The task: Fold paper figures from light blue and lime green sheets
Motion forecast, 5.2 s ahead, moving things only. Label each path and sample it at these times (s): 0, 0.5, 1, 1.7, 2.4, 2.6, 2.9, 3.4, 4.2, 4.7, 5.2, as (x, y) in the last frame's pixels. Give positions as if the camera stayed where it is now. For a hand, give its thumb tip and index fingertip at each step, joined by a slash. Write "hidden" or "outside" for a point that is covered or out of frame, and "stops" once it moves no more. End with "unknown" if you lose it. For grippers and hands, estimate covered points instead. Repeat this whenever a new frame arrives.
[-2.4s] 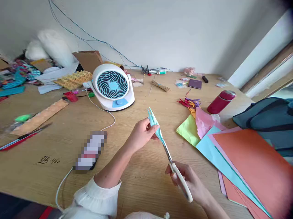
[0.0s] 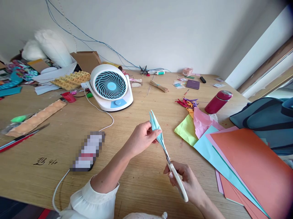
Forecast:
white-handled scissors: (172, 168) (173, 168) (172, 167) (172, 168) (172, 167) (173, 167) (172, 166) (173, 167) (173, 166) (172, 165) (180, 156)
left hand: (162, 131)/(158, 134) (164, 131)/(160, 134) (163, 128)/(159, 135) (164, 131)/(161, 137) (165, 132)/(161, 137) (165, 132)/(162, 138) (165, 131)/(162, 138) (166, 132)/(161, 139) (166, 133)/(162, 139) (165, 130)/(161, 138) (160, 124)/(156, 129)
right hand: (165, 171)/(166, 178) (166, 172)/(169, 180) (165, 171)/(168, 179) (165, 170)/(167, 178) (166, 171)/(167, 177) (166, 170)/(168, 177) (166, 169)/(167, 176) (167, 169)/(168, 177) (166, 170)/(170, 177) (166, 170)/(168, 173) (186, 165)/(189, 168)

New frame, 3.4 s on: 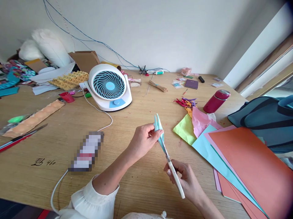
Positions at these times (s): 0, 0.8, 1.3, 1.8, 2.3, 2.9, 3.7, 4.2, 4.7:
light blue folded paper figure: (159, 131) (160, 131) (159, 132) (153, 126) (156, 151) (159, 156) (160, 159) (157, 163) (158, 164)
white-handled scissors: (171, 166) (171, 165) (171, 164) (178, 155) (214, 153) (219, 158) stops
left hand: (164, 132)/(160, 138) (165, 132)/(161, 138) (163, 130)/(159, 137) (158, 124)/(154, 128) (161, 149)/(156, 153) (162, 157)/(159, 155) (162, 159)/(158, 161) (160, 162)/(156, 166) (158, 166)/(157, 162)
right hand: (165, 168)/(167, 176) (165, 169)/(168, 176) (164, 169)/(167, 172) (184, 163)/(187, 167) (204, 155)/(202, 154) (160, 153)/(163, 157) (161, 158)/(163, 161) (163, 159)/(166, 158) (163, 162)/(168, 167)

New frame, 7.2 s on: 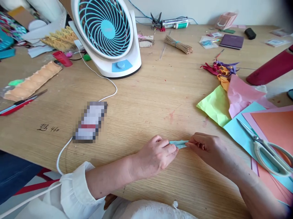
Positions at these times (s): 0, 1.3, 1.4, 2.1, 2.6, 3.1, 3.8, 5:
right hand: (188, 143)/(194, 151) (184, 147)/(186, 147) (184, 146)/(186, 148) (186, 146)/(185, 152) (187, 149)/(186, 156) (185, 154)/(182, 157) (186, 156)/(185, 161) (189, 161)/(184, 157)

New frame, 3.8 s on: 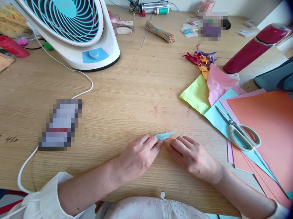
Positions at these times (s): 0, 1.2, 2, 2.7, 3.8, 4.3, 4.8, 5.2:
light blue folded paper figure: (162, 136) (162, 136) (163, 137) (162, 137) (163, 135) (164, 136) (164, 143) (160, 138)
left hand: (154, 150)/(161, 143) (154, 151)/(163, 142) (153, 153)/(165, 143) (152, 152)/(169, 144) (156, 152)/(163, 142) (157, 150)/(164, 142) (157, 150)/(163, 150) (157, 153)/(162, 156)
right hand: (171, 148)/(171, 152) (175, 152)/(170, 149) (185, 158)/(178, 150) (182, 161)/(175, 151) (169, 153)/(165, 145) (167, 155)/(164, 143) (175, 155)/(167, 145) (168, 155)/(160, 148)

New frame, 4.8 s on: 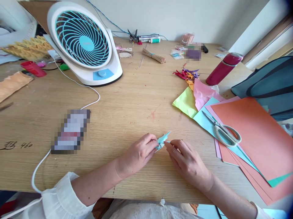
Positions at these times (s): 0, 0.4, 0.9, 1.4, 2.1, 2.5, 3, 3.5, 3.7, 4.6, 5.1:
left hand: (156, 148)/(161, 148) (156, 150)/(160, 153) (157, 141)/(158, 137) (158, 142)/(156, 137) (155, 136)/(154, 138) (156, 137)/(155, 140) (158, 138)/(156, 139) (156, 137)/(155, 140) (155, 137)/(154, 140) (157, 140)/(158, 142) (155, 143)/(159, 142)
right hand: (171, 151)/(164, 144) (165, 151)/(158, 146) (165, 150)/(159, 146) (169, 153)/(160, 147) stops

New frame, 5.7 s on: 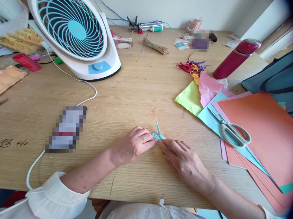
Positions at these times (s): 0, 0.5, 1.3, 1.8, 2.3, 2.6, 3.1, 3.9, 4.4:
light blue folded paper figure: (158, 137) (158, 136) (160, 138) (167, 137) (171, 127) (167, 126) (165, 130) (166, 132) (168, 131)
left hand: (153, 145)/(157, 142) (150, 147)/(157, 142) (155, 140)/(152, 142) (165, 140)/(161, 141) (164, 130)/(165, 125) (166, 128)/(161, 124) (164, 130)/(160, 133) (162, 130)/(159, 134) (160, 128)/(158, 131)
right hand: (167, 153)/(158, 144) (165, 151)/(159, 143) (167, 152)/(158, 144) (170, 143)/(174, 139) (168, 131)/(175, 136) (164, 127)/(167, 132) (161, 131)/(163, 135) (163, 132)/(165, 136) (168, 131)/(169, 135)

